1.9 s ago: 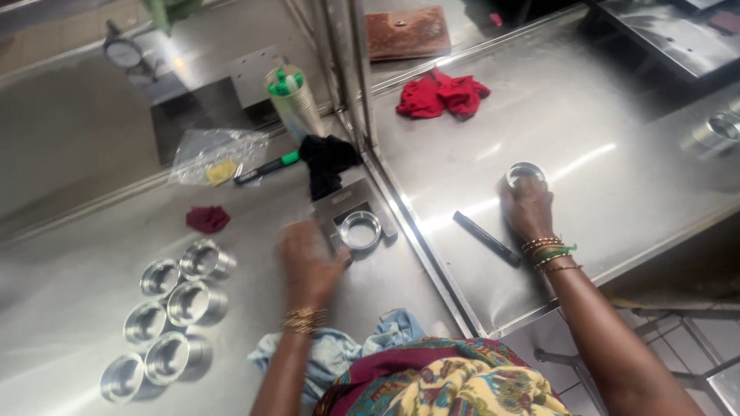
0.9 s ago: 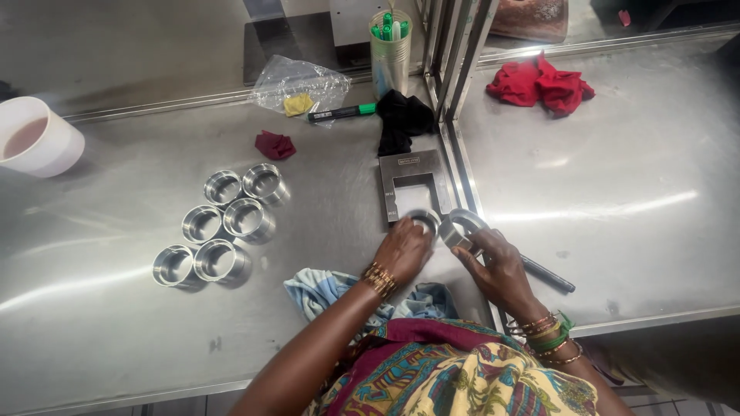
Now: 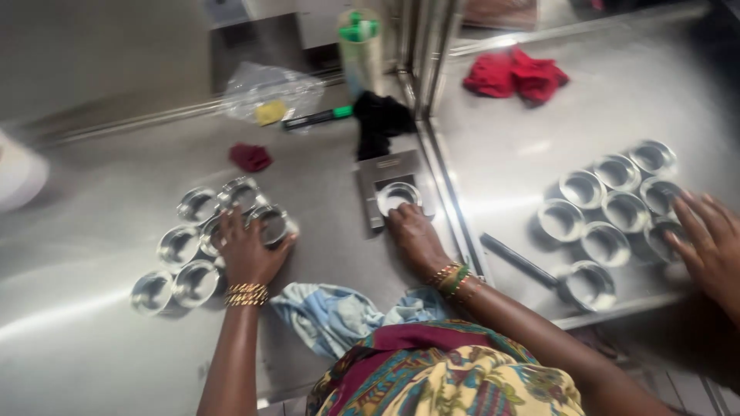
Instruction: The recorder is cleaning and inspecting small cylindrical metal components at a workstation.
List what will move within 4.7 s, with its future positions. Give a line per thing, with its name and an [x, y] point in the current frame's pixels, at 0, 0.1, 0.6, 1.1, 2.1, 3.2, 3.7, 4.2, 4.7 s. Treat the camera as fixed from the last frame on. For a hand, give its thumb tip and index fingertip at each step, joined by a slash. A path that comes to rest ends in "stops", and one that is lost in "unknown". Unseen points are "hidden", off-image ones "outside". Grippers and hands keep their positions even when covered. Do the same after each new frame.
shiny metal ring: [198, 206] [198, 206] [198, 206] [198, 206] [198, 206] [198, 206] [225, 192] [242, 183] [242, 183]
shiny metal ring: [239, 194] [239, 194] [239, 194] [239, 194] [239, 194] [231, 201] [266, 201] [279, 200] [273, 200]
shiny metal ring: [179, 246] [179, 246] [179, 246] [179, 246] [179, 246] [171, 254] [193, 220] [207, 208] [208, 207]
shiny metal ring: [216, 236] [216, 236] [216, 236] [216, 236] [216, 236] [219, 241] [233, 232] [244, 227] [238, 228]
shiny metal ring: [153, 292] [153, 292] [153, 292] [153, 292] [147, 297] [141, 295] [155, 249] [167, 229] [166, 229]
shiny metal ring: [197, 283] [197, 283] [197, 283] [197, 283] [206, 275] [204, 281] [211, 261] hidden hidden
shiny metal ring: [268, 224] [268, 224] [278, 223] [279, 221] [279, 221] hidden [290, 240] [289, 246] hidden
shiny metal ring: [399, 200] [400, 199] [402, 204] [403, 238] [236, 272] [234, 279] [238, 278] [237, 271] [233, 276]
light blue cloth: [341, 315] [341, 315] [341, 315] [380, 319] [279, 342] stops
left hand: [296, 241]/[265, 226] [295, 239]/[263, 224] [300, 237]/[267, 222] [355, 322]/[345, 302] [224, 264]/[188, 256] [240, 277]/[197, 244] [241, 275]/[222, 222] [240, 271]/[241, 212] [243, 273]/[246, 220]
right hand: [394, 222]/[394, 224] [392, 223]/[394, 220] [385, 237]/[397, 223] [393, 258]/[399, 258] [253, 299]/[252, 285] [220, 245]/[209, 217] [231, 235]/[235, 202] [257, 223]/[269, 193] [247, 249]/[253, 214]

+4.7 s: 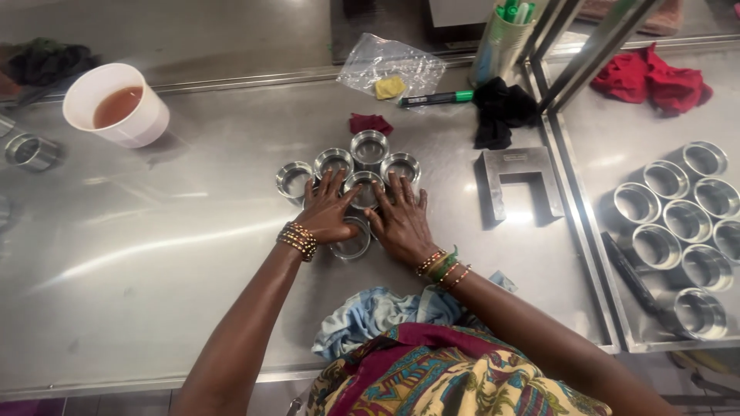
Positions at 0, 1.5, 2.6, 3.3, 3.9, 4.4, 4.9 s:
shiny metal ring: [370, 148] [370, 148] [370, 148] [370, 143] [377, 132] stops
shiny metal ring: [334, 165] [337, 164] [337, 164] [335, 161] [342, 149] [341, 142] [343, 139]
shiny metal ring: [364, 191] [367, 189] [367, 189] [365, 186] [364, 178] [360, 173] [362, 172]
shiny metal ring: [296, 180] [296, 180] [296, 180] [295, 175] [303, 151] stops
shiny metal ring: hidden [322, 198] hidden [329, 196] [328, 181] stops
shiny metal ring: hidden [384, 224] [384, 224] [383, 223] [372, 218] [365, 211] [370, 211]
shiny metal ring: [349, 237] [344, 243] [344, 243] [344, 238] [330, 227] stops
shiny metal ring: [637, 203] [532, 217] [422, 204] [412, 205] [399, 201] stops
left hand: [351, 236]/[360, 185] [369, 232]/[364, 189] [373, 231]/[365, 187] [375, 218]/[329, 168] [362, 209]/[345, 158] [361, 210]/[341, 155] [365, 207]/[331, 148]
right hand: [367, 213]/[376, 180] [522, 242]/[519, 238] [413, 229]/[414, 225] [366, 180]/[368, 153] [370, 159]/[374, 144] [368, 156]/[372, 135] [364, 160]/[374, 133]

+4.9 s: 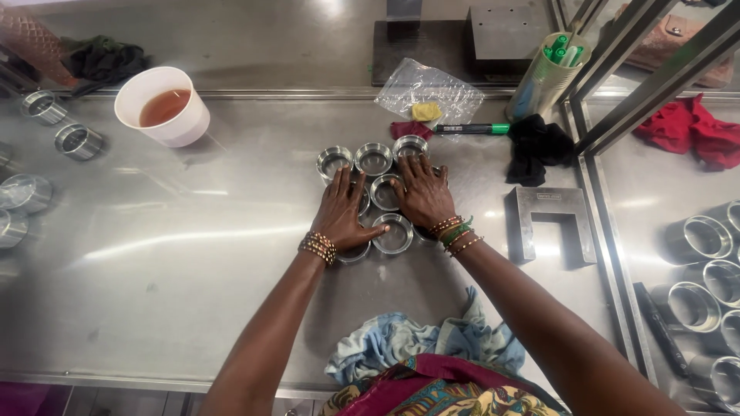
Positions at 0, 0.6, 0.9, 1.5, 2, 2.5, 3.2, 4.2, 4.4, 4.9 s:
shiny metal ring: [335, 163] [334, 157] [346, 155] stops
shiny metal ring: [350, 244] [347, 240] [351, 243] [352, 237] [360, 233] stops
shiny metal ring: [429, 224] [429, 222] [433, 224] [429, 221] [435, 218] [442, 216] stops
shiny metal ring: [694, 306] [694, 306] [694, 306] [694, 306] [694, 306] [694, 306] [683, 283] [553, 243] [566, 236] [555, 231]
shiny metal ring: [706, 237] [706, 237] [706, 237] [706, 237] [706, 237] [706, 237] [706, 237] [706, 237] [706, 237] [696, 224]
left hand: [388, 229]/[360, 168] [363, 178]/[314, 149] [368, 187]/[327, 155] [376, 227]/[331, 190] [382, 217]/[330, 183] [441, 317]/[406, 260] [471, 357]/[472, 347] [478, 365]/[470, 350] [519, 312]/[506, 282] [551, 266]/[540, 245]
right hand: [392, 182]/[404, 156] [429, 171]/[434, 150] [437, 169]/[437, 150] [436, 196]/[445, 175] [439, 193]/[446, 173] [460, 325]/[463, 309] [647, 295]/[650, 296] [536, 261]/[529, 256] [546, 256]/[538, 243] [655, 241]/[671, 230]

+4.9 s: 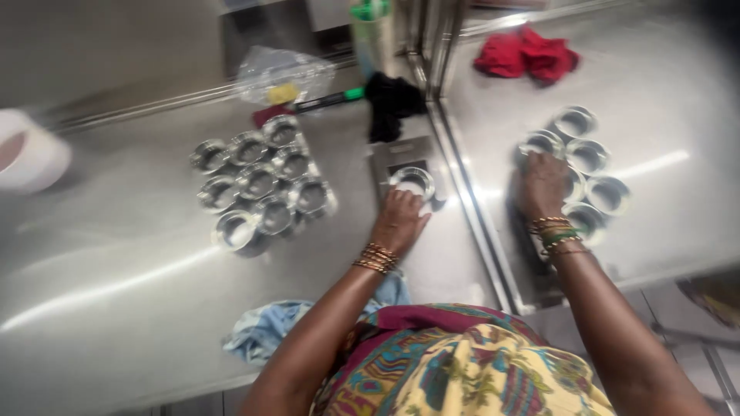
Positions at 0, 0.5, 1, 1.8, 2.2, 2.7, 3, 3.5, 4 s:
shiny metal ring: [412, 185] [408, 197] [380, 254] [157, 193] [175, 167] stops
shiny metal ring: [541, 147] [533, 152] [432, 227] [403, 191] [403, 186] [409, 187] [412, 183] [409, 228] [161, 243]
left hand: [430, 218]/[418, 201] [428, 217]/[419, 209] [407, 270]/[396, 269] [183, 193]/[167, 190] [196, 179]/[191, 171] [328, 192]/[326, 184] [439, 232]/[419, 187] [423, 250]/[417, 242] [189, 244]/[183, 249]
right hand: [518, 171]/[529, 158] [519, 164]/[521, 163] [434, 253]/[431, 247] [398, 219]/[399, 208] [398, 215]/[398, 207] [408, 217]/[401, 200] [481, 223]/[485, 209] [554, 202]/[566, 198] [553, 201]/[559, 208]

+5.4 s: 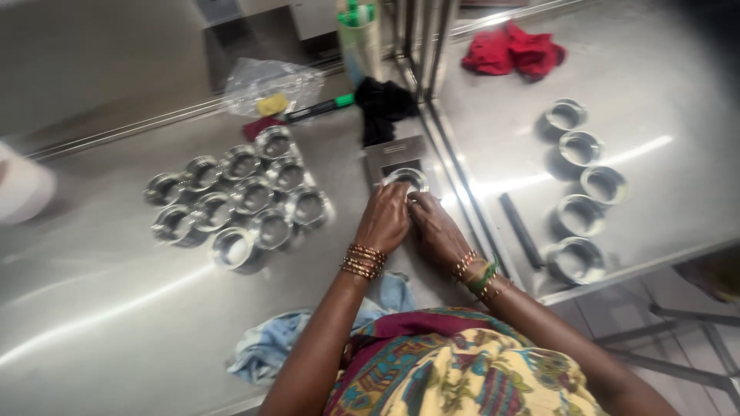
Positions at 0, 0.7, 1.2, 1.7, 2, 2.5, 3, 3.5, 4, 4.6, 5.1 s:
shiny metal ring: [405, 185] [348, 231] [170, 270] [179, 256] [185, 255] stops
shiny metal ring: [580, 148] [562, 158] [435, 233] [410, 201] [411, 190] [409, 187] [382, 233] [188, 306] [194, 296] [200, 294] [200, 294]
shiny metal ring: [565, 116] [565, 116] [565, 116] [565, 116] [565, 116] [571, 117] [540, 142] [441, 231] [413, 205] [411, 178] [417, 217]
left hand: [404, 197]/[408, 180] [368, 249]/[365, 251] [191, 274]/[184, 272] [204, 267]/[196, 259] [214, 250]/[192, 227] [437, 227]/[421, 190] [407, 246]/[405, 247] [215, 309]/[208, 307] [224, 302]/[212, 293] [433, 211]/[414, 189] [436, 239]/[426, 232]
right hand: [426, 220]/[410, 202] [551, 170]/[561, 176] [443, 256]/[443, 252] [407, 223]/[405, 222] [413, 215]/[404, 206] [530, 127]/[555, 101] [525, 152]/[533, 154] [453, 253]/[449, 248] [411, 226]/[414, 228] [475, 193]/[478, 177] [582, 179]/[594, 186]

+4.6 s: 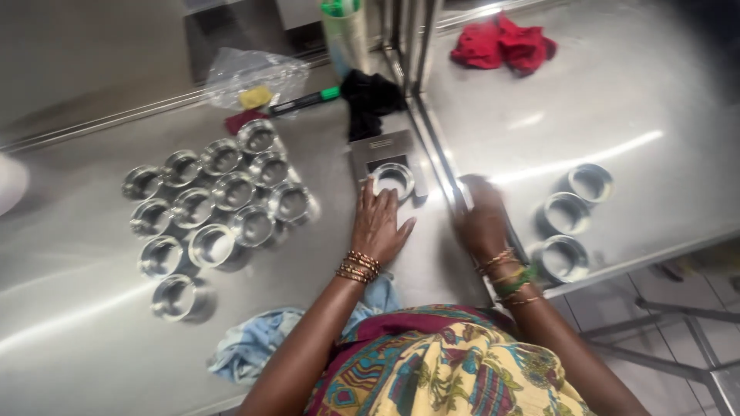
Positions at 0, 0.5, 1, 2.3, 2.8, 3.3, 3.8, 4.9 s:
shiny metal ring: [391, 181] [399, 220] [238, 296] [223, 296] stops
shiny metal ring: [589, 183] [592, 175] [458, 216] [408, 199] [303, 269] [268, 271] stops
shiny metal ring: [565, 214] [565, 214] [565, 214] [573, 224] [457, 219] [391, 204] [394, 180] [303, 249]
shiny metal ring: [562, 258] [562, 258] [562, 258] [562, 258] [562, 258] [562, 258] [562, 258] [405, 215]
left hand: [415, 214]/[396, 191] [419, 241]/[409, 235] [269, 304]/[256, 308] [431, 213]/[418, 210] [332, 283]/[322, 282] [298, 275]/[281, 268] [411, 214]/[405, 188] [335, 258]/[323, 251]
right hand: [458, 196]/[460, 180] [571, 179]/[582, 187] [469, 242]/[462, 232] [545, 228]/[561, 228] [467, 244]/[460, 235] [396, 226]/[395, 224] [427, 224]/[421, 208] [402, 238]/[404, 234]

